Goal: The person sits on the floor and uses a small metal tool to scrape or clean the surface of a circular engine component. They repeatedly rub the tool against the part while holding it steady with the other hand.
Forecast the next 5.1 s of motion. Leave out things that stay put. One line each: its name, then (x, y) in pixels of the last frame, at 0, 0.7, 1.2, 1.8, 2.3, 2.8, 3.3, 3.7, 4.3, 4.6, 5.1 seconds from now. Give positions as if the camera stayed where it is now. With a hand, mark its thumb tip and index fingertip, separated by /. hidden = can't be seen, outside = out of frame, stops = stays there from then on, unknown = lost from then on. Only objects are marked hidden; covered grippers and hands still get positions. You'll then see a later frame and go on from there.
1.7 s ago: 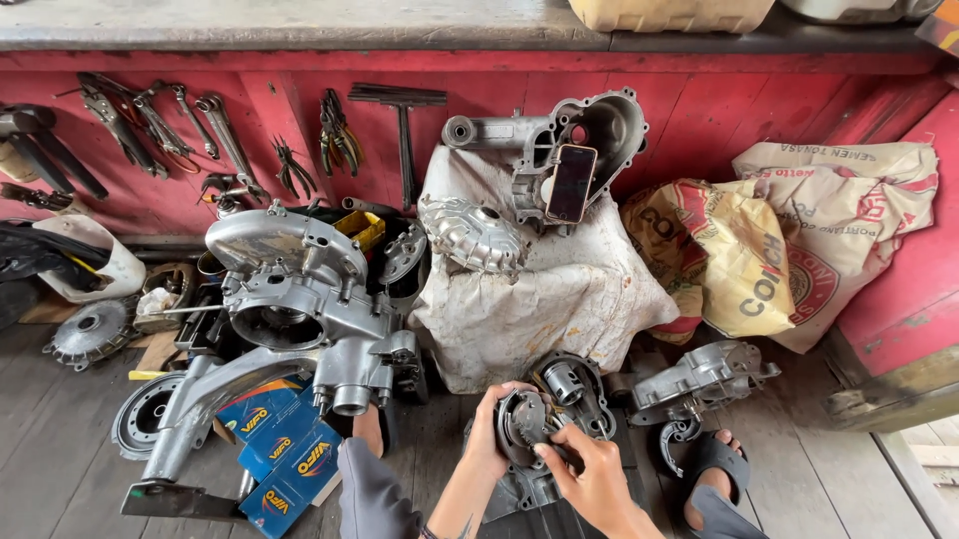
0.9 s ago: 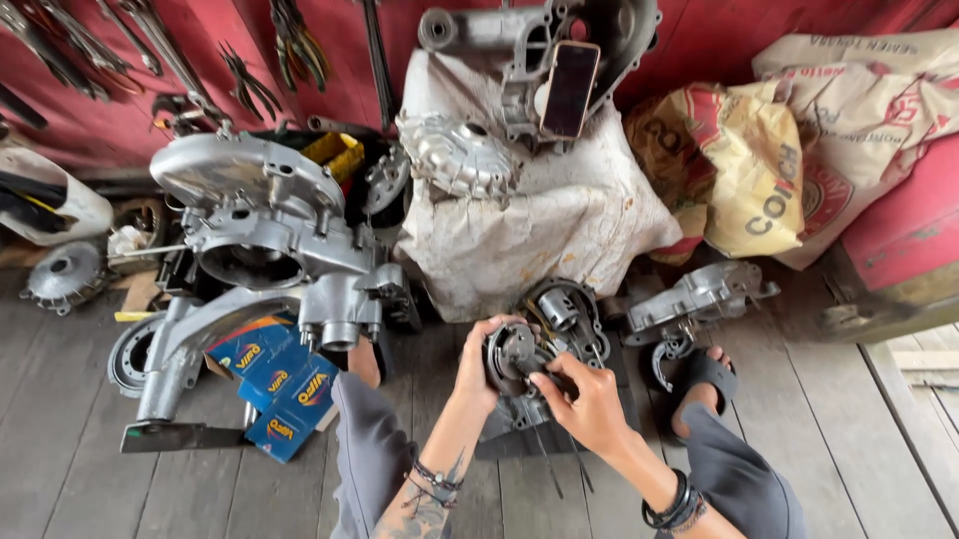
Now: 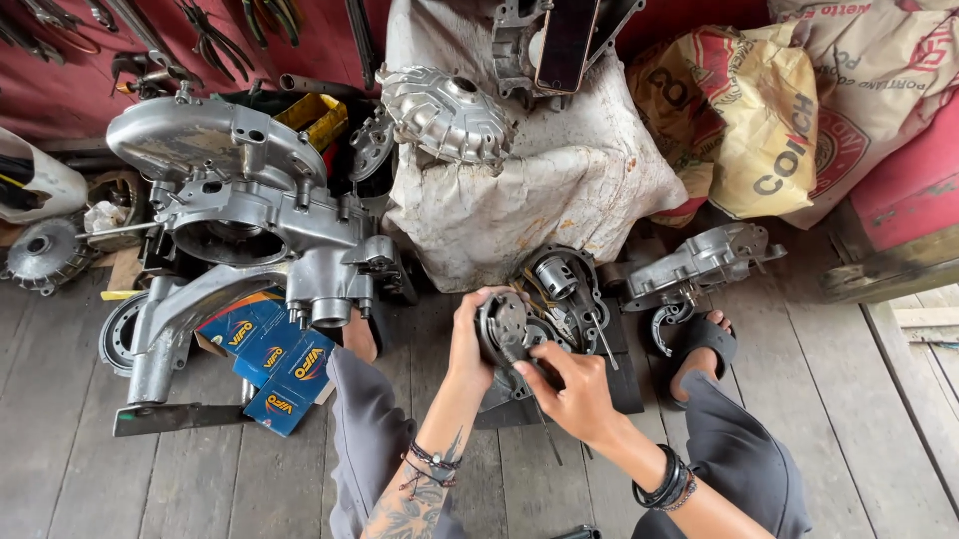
small dark scraping tool: (533, 359) (541, 365) (537, 353) (546, 347) (550, 337) (547, 345) (538, 349) (551, 336) (541, 349) stops
left hand: (488, 293)/(515, 292) (503, 298)/(524, 302) (488, 290)/(511, 294) (502, 296)/(522, 296) (508, 299)/(526, 304) (502, 296)/(523, 298) stops
right hand: (522, 365)/(532, 361) (524, 365)/(536, 362) (522, 356)/(534, 352) (530, 345)/(538, 344) (542, 337)/(553, 336) (531, 349)/(548, 353) (527, 359)/(547, 364) (538, 341)/(553, 349) (529, 358)/(552, 363) stops

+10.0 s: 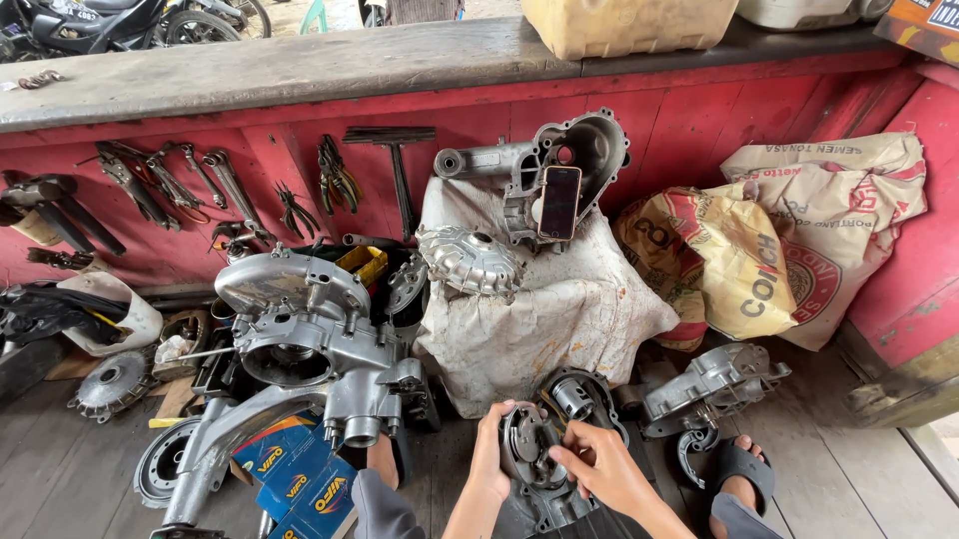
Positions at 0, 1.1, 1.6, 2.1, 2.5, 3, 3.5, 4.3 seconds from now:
small dark scraping tool: (559, 443) (558, 462) (561, 451) (562, 439) (557, 449) (568, 450) (574, 456) (577, 447)
right hand: (550, 450)/(573, 462) (543, 469)/(573, 473) (550, 454)/(562, 464) (552, 443)/(563, 454) (548, 456)/(566, 463) (554, 453)/(572, 460) (549, 465)/(572, 466) (556, 451)/(575, 453)

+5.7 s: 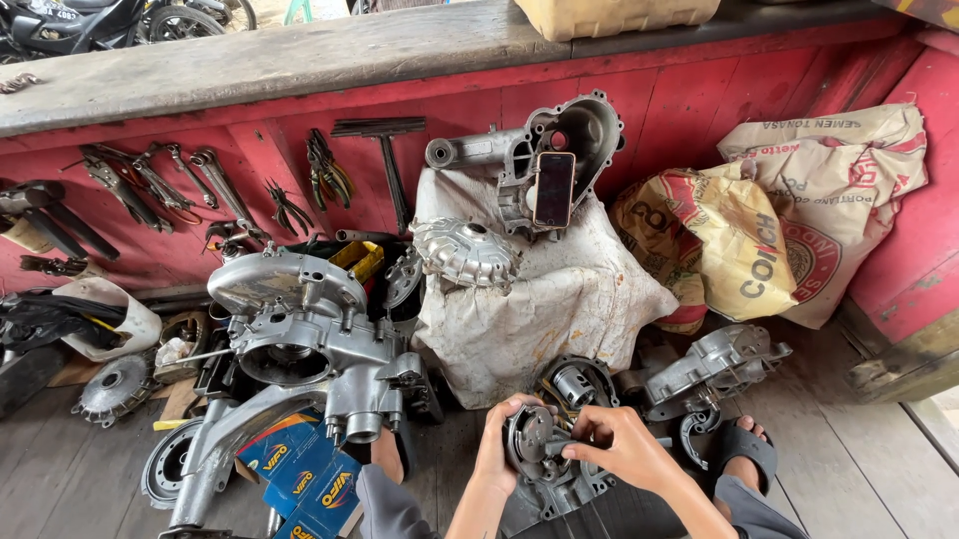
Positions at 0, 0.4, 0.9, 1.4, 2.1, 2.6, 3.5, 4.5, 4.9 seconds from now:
right hand: (560, 451)/(580, 449) (559, 456)/(580, 453) (549, 469)/(579, 467) (555, 451)/(584, 455) (549, 462)/(579, 466) (557, 448)/(586, 453) stops

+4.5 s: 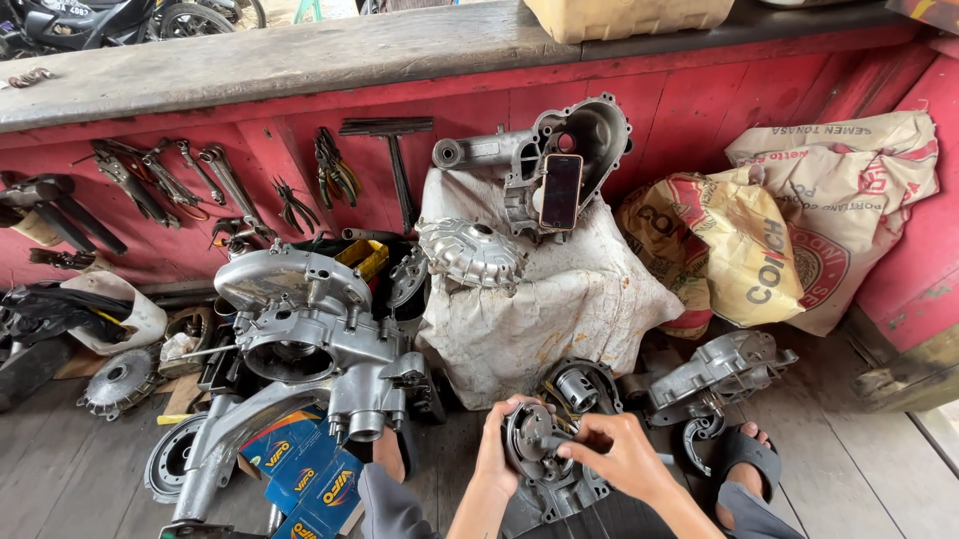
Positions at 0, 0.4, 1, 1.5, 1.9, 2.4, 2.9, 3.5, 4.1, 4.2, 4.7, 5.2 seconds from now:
round metal crankshaft: (530, 434) (531, 433) (531, 433) (533, 436) (533, 435) (532, 436) (532, 434) (534, 436) (536, 439) (536, 441) (544, 449) (545, 448)
small dark scraping tool: (580, 442) (579, 441) (581, 434) (578, 445) (576, 448) (575, 448) (577, 442) (579, 446) (574, 458) (572, 462) (587, 442) (587, 451)
left hand: (517, 401)/(537, 406) (517, 402)/(537, 405) (519, 401)/(539, 405) (517, 403)/(539, 405) (519, 402)/(539, 404) (518, 402)/(539, 406) (519, 402)/(539, 404) (520, 402)/(540, 405) (522, 404)/(543, 409) (524, 405)/(545, 410) (538, 409)/(556, 417) (538, 409)/(556, 417)
right hand: (557, 447)/(586, 457) (559, 445)/(588, 455) (564, 438)/(599, 449) (556, 449)/(586, 460) (553, 452)/(582, 462) (552, 453)/(583, 461) (555, 445)/(586, 456) (555, 451)/(584, 459) (549, 463)/(578, 466) (546, 470)/(576, 470) (572, 454)/(588, 444) (567, 472)/(582, 455)

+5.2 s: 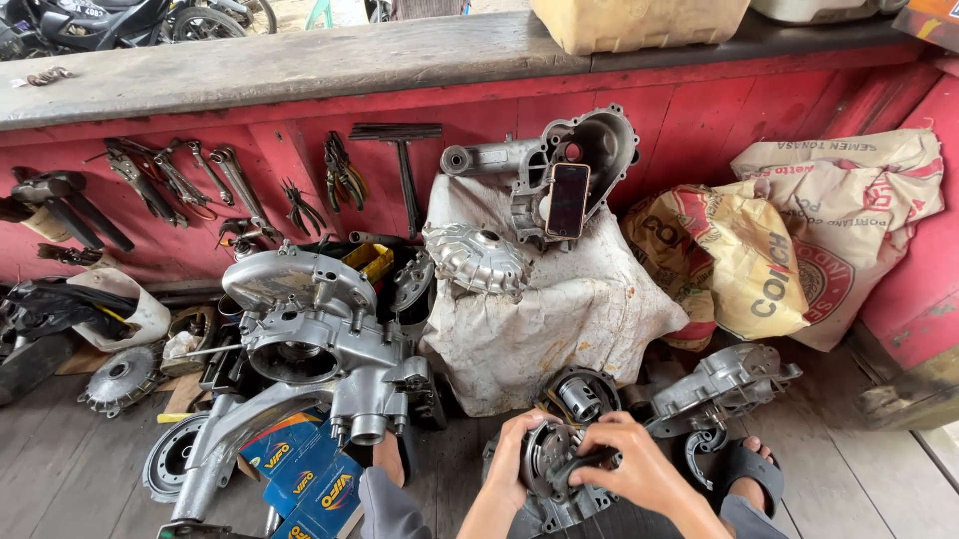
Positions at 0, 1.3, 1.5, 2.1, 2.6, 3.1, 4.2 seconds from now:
right hand: (570, 480)/(585, 464) (564, 479)/(582, 465) (574, 463)/(590, 453) (565, 479)/(584, 466) (572, 464)/(589, 458) (566, 476)/(584, 463) (575, 460)/(592, 455)

